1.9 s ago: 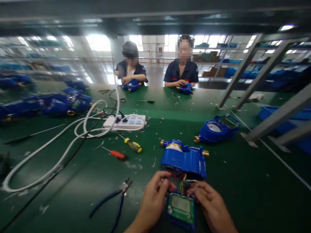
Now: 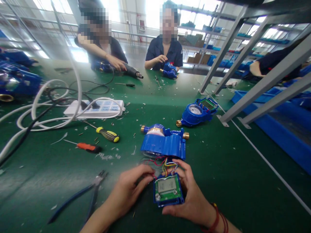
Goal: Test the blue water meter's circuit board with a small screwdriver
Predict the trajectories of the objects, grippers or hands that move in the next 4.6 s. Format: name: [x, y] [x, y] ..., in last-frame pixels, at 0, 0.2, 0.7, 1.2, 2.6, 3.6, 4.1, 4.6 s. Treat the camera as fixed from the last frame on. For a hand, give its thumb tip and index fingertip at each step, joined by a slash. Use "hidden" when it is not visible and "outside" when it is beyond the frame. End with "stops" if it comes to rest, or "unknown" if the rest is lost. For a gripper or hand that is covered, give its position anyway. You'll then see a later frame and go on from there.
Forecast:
circuit board with LCD in blue housing: [168, 190] [167, 190] [166, 190] [164, 192] [164, 190] [163, 189] stops
left hand: [151, 179]/[154, 176] [153, 174]/[153, 176] [152, 172]/[149, 157] [153, 173]/[148, 158] [151, 168]/[150, 159] [155, 173]/[157, 173] [151, 169]/[154, 173] [152, 171]/[155, 172]
right hand: [164, 219]/[174, 161] [162, 218]/[172, 163] [160, 214]/[172, 166] [156, 216]/[170, 170] [156, 213]/[171, 169] [158, 212]/[169, 167] [157, 209]/[172, 162] [158, 212]/[172, 166]

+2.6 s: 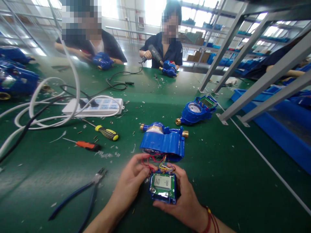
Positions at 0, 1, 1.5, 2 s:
left hand: [151, 165]/[149, 156] [154, 170]/[157, 170] [151, 166]/[153, 170] [151, 168]/[154, 169]
right hand: [155, 209]/[170, 166] [157, 208]/[168, 165] [156, 205]/[171, 159] [157, 208]/[171, 163]

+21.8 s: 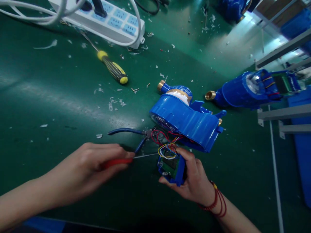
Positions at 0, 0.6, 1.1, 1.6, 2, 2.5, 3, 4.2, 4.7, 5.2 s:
circuit board with LCD in blue housing: [172, 167] [173, 166] [172, 166] [172, 165] [173, 168] [171, 172] [173, 159] [165, 149] [159, 156] [157, 157]
blue water meter body with brass fittings: [185, 119] [185, 119] [185, 119] [185, 119] [185, 119] [185, 119] [185, 119] [192, 111] [185, 113] [185, 113]
small red-handled screwdriver: [125, 161] [134, 163] [130, 172] [128, 169] [123, 138] [108, 95] [98, 80] stops
blue-handled cutting pliers: [136, 137] [136, 137] [136, 137] [136, 137] [136, 137] [136, 114] [135, 110] stops
left hand: [123, 165]/[134, 161] [121, 178]/[140, 166] [124, 188]/[133, 175] [117, 189]/[128, 171] [128, 165]/[135, 147] [117, 126]/[126, 112] [163, 144]/[163, 144] unknown
right hand: [162, 182]/[173, 149] [162, 182]/[174, 147] [162, 182]/[174, 147] [162, 178]/[174, 148] [166, 185]/[181, 150] [189, 178]/[172, 154] [188, 150]/[165, 146] [151, 161]/[178, 139] [143, 170]/[172, 141] [144, 173]/[171, 141]

